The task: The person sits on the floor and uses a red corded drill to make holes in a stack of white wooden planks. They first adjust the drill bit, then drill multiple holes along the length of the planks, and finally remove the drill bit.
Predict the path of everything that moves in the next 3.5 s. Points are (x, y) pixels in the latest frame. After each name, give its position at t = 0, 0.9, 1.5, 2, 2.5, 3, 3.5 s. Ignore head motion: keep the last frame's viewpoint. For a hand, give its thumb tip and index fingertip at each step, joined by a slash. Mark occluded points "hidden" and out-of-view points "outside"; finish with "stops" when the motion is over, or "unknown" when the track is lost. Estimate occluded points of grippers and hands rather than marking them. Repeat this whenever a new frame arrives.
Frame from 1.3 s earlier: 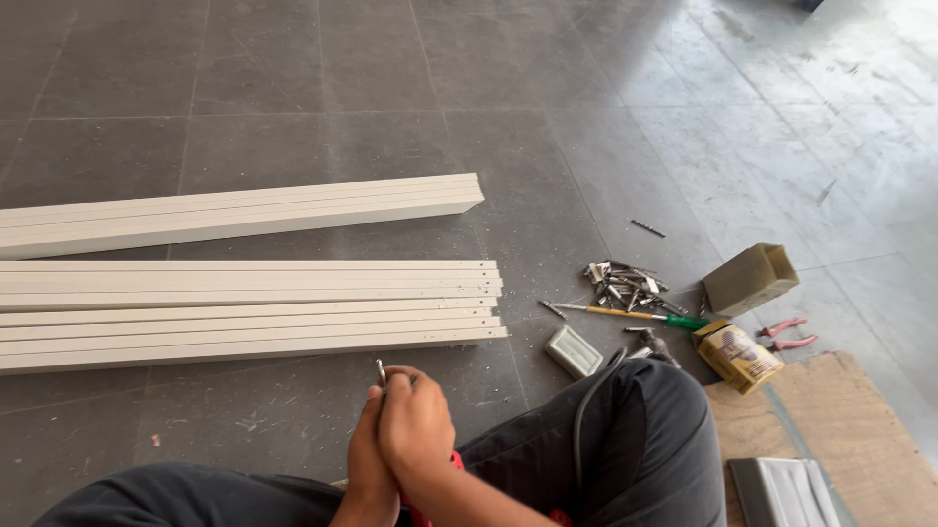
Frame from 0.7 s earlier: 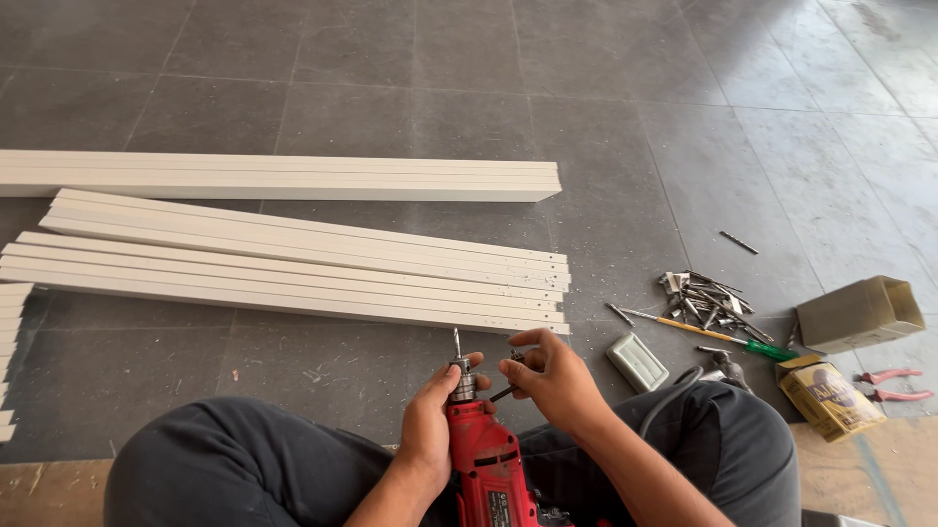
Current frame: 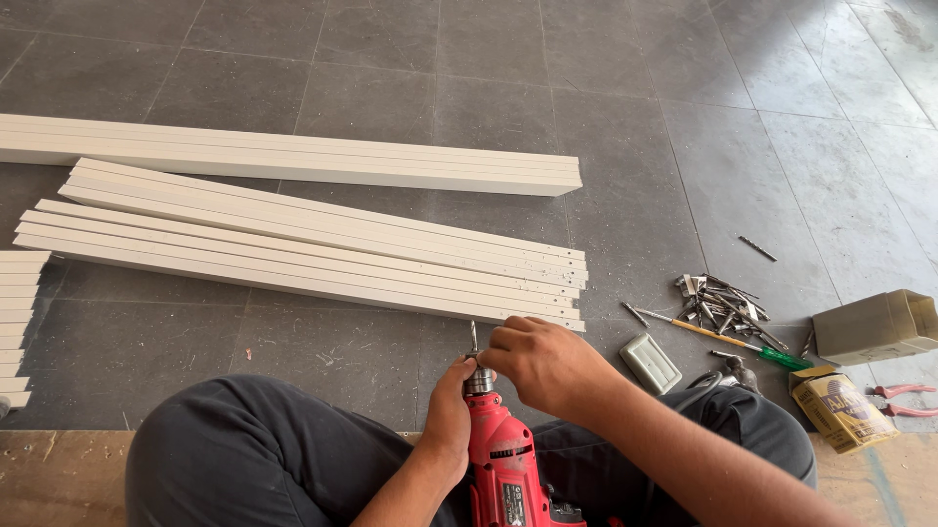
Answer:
left hand: (468, 361)/(487, 368) (469, 363)/(498, 366) (466, 374)/(493, 367) (464, 376)/(496, 380) (466, 366)/(493, 377) (450, 364)/(489, 384) (438, 364)/(484, 364)
right hand: (507, 368)/(486, 360) (450, 331)/(448, 321) (467, 347)/(449, 361) (469, 336)/(450, 367) (482, 330)/(452, 360) (444, 362)/(439, 381) (462, 358)/(451, 373)

